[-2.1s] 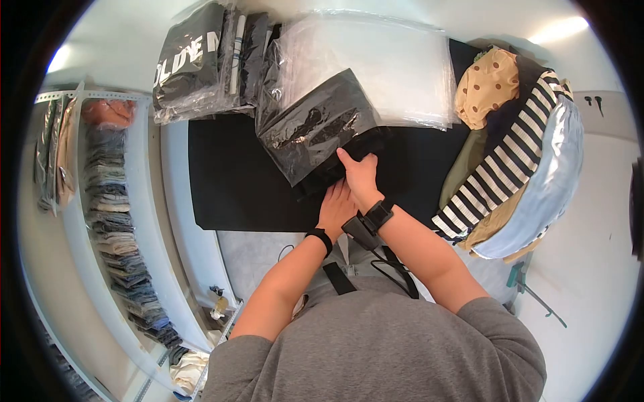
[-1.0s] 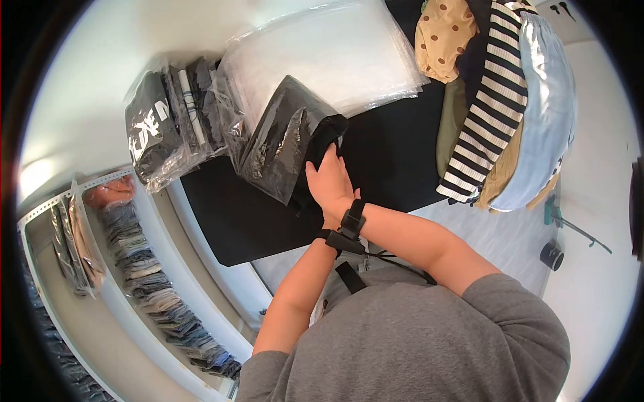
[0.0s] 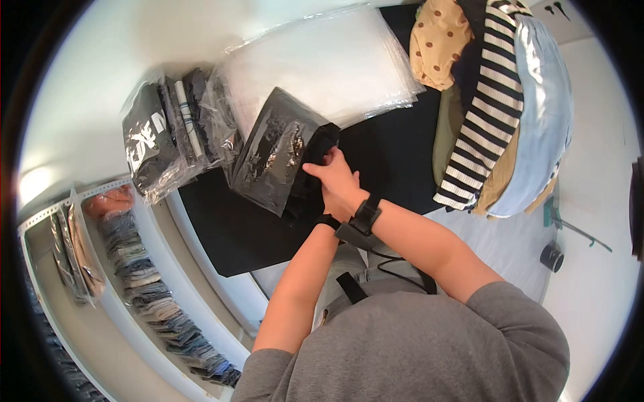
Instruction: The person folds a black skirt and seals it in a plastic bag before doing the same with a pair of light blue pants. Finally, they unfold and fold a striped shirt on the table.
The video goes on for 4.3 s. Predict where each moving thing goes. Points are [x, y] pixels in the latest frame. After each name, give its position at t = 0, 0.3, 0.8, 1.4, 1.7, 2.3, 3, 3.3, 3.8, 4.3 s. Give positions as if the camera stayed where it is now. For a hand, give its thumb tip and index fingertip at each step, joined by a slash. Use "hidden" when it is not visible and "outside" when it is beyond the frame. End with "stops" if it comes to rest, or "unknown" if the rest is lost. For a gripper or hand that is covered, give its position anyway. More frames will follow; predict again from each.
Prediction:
folded black skirt: [285, 153] [276, 153] [278, 153] [328, 157] [313, 140] [281, 116] [277, 114] [268, 119] [275, 131] [285, 129]
clear plastic bag: [277, 150] [270, 151] [272, 152] [325, 155] [316, 150] [298, 143] [293, 142] [289, 147] [296, 158] [306, 154]
left hand: [353, 171]/[333, 153] [362, 182]/[359, 168] [366, 185]/[361, 173] [376, 216]/[366, 206] [374, 212]/[369, 191] [375, 214]/[368, 192] [370, 222]/[369, 206] [370, 224]/[371, 208] [308, 239]/[309, 240] [276, 171]/[276, 176]
right hand: [307, 163]/[317, 148] [302, 155]/[308, 152] [309, 154]/[312, 145] [362, 173]/[354, 172] [341, 153]/[340, 158] [307, 123]/[300, 129] [294, 136]/[300, 135] [281, 141]/[288, 146] [380, 192]/[382, 199] [344, 129]/[349, 132]

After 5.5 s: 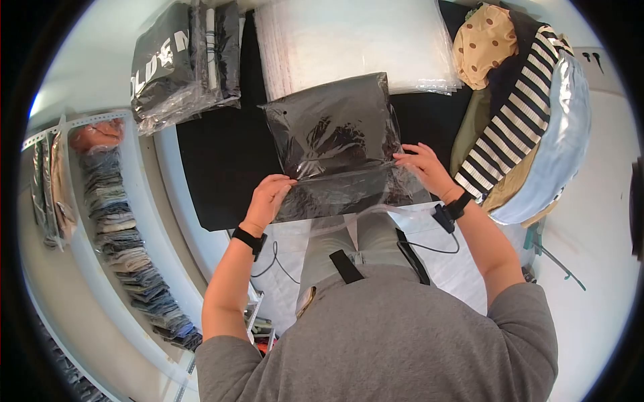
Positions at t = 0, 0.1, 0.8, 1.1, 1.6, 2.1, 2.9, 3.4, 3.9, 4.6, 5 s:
folded black skirt: [333, 129] [334, 128] [334, 133] [334, 133] [329, 127] [329, 131] [320, 131] [316, 126] [316, 123] [314, 112] [314, 113]
clear plastic bag: [339, 151] [339, 150] [334, 136] [334, 136] [329, 130] [330, 134] [321, 134] [319, 129] [319, 127] [317, 117] [317, 118]
left hand: [288, 187]/[294, 184] [288, 188]/[293, 184] [275, 171]/[285, 183] [274, 167]/[283, 181] [275, 167]/[284, 180] [274, 169]/[282, 179] [317, 162]/[312, 138] [323, 156]/[318, 124] [322, 154]/[317, 123] [323, 143]/[320, 110] [324, 143]/[320, 111]
right hand: [406, 166]/[401, 166] [406, 165]/[400, 165] [402, 136]/[398, 143] [419, 131]/[410, 136] [394, 109]/[393, 119] [403, 146]/[401, 151] [339, 152]/[329, 131] [343, 141]/[328, 123] [343, 140]/[328, 123] [340, 129]/[327, 111] [340, 128]/[327, 111]

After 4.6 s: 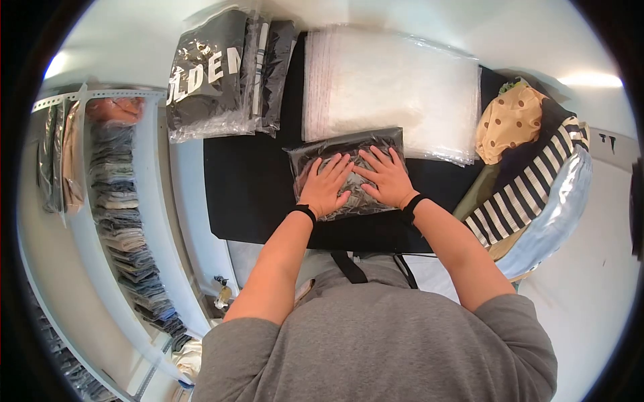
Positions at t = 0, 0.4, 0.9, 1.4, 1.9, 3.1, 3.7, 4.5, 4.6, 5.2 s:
folded black skirt: [348, 171] [348, 172] [346, 169] [345, 171] [346, 171] [339, 204] [343, 203] [309, 207] [283, 193] [202, 74]
clear plastic bag: [348, 173] [348, 174] [346, 171] [345, 173] [346, 174] [340, 203] [343, 202] [305, 211] [278, 198] [199, 81]
left hand: [346, 193]/[350, 164] [347, 193]/[351, 164] [325, 199]/[326, 173] [325, 197]/[327, 172] [316, 229]/[315, 205] [294, 213]/[281, 204] [298, 207]/[289, 215] [251, 257]/[263, 241] [223, 256]/[227, 233] [181, 120]/[182, 119]
right hand: [365, 185]/[357, 167] [365, 185]/[357, 166] [366, 194]/[359, 173] [366, 193]/[359, 173] [400, 210]/[389, 192] [387, 208]/[392, 197] [389, 207]/[394, 207] [373, 211]/[369, 193] [349, 187]/[346, 167] [404, 184]/[392, 178]

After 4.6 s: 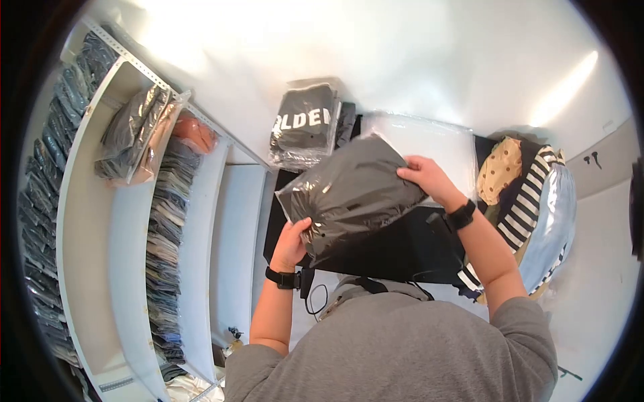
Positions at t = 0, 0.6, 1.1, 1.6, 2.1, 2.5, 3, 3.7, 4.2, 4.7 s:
folded black skirt: [352, 196] [302, 119] [298, 114] stops
clear plastic bag: [350, 196] [301, 123] [298, 117] stops
light blue pants: [551, 228] [551, 228] [551, 228] [551, 228] [551, 228] [557, 228] [570, 243] [439, 278] [439, 283] [437, 290]
left hand: [308, 219]/[314, 207] [293, 137]/[293, 137] [294, 132]/[295, 135] [303, 154]/[305, 155] [324, 202]/[324, 202] [324, 209]/[324, 209] [429, 205]/[431, 206] [432, 261]/[432, 253] [434, 270]/[432, 264] [420, 282]/[422, 277]
right hand: [401, 169]/[397, 166] [427, 176]/[421, 180] [437, 199]/[432, 202] [439, 210]/[433, 212] [503, 209]/[504, 206] [539, 222]/[544, 221] [573, 224]/[570, 223] [458, 279]/[468, 266] [460, 285]/[462, 273] [454, 312]/[458, 308]

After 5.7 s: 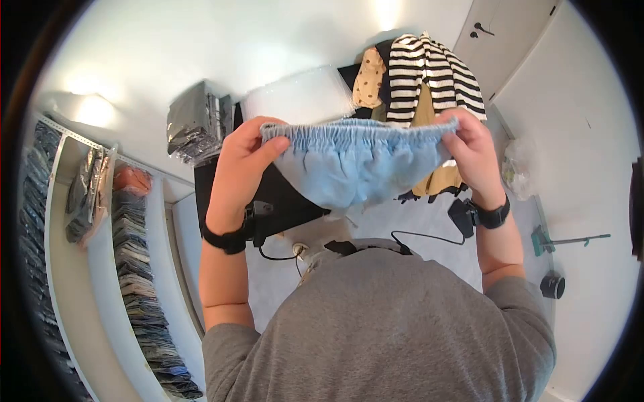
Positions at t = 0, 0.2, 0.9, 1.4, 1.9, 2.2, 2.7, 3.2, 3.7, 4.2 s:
light blue pants: [357, 166] [432, 246] [342, 137] [335, 144] [319, 157] [319, 168] [318, 174] [327, 168] [298, 163] [289, 171]
left hand: [285, 141]/[287, 132] [266, 212]/[279, 189] [250, 80]/[259, 79] [292, 100]/[276, 95] [317, 96]/[304, 84] [319, 116]/[308, 97] [306, 122]/[305, 81] [313, 123]/[308, 102] [245, 145]/[259, 113] [233, 150]/[243, 114]
right hand: [442, 134]/[435, 124] [498, 161]/[499, 160] [407, 79]/[396, 68] [367, 93]/[360, 85] [324, 92]/[318, 94] [322, 98]/[314, 103] [321, 118]/[310, 108] [344, 160]/[343, 140] [326, 212]/[327, 210] [322, 230]/[321, 228]

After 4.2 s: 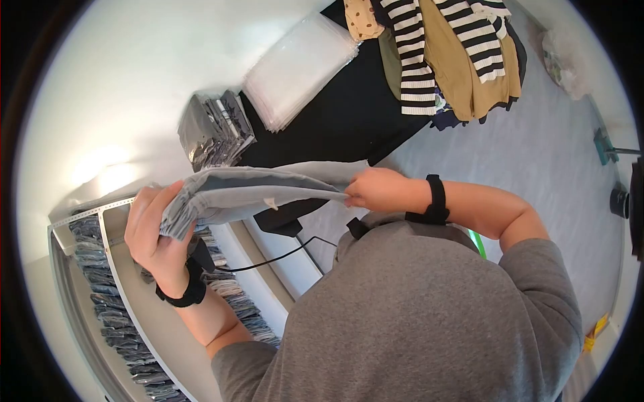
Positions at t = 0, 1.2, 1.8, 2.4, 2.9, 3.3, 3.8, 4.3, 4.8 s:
light blue pants: [267, 191] [252, 175] [266, 188] [253, 185] [245, 196] [269, 174] [294, 146] stops
left hand: [194, 211]/[175, 181] [145, 227]/[123, 212] [171, 198]/[156, 179] [145, 207]/[120, 193] [135, 236]/[114, 218] [167, 226]/[164, 221] [239, 191]/[240, 193] [261, 188]/[253, 182] [275, 192]/[272, 188]
right hand: [354, 209]/[355, 204] [388, 140]/[388, 132] [383, 177]/[382, 175] [369, 179]/[363, 174] [353, 179]/[349, 177] [395, 126]/[396, 123] [357, 84]/[359, 78] [366, 102]/[376, 104] [368, 101]/[378, 103]

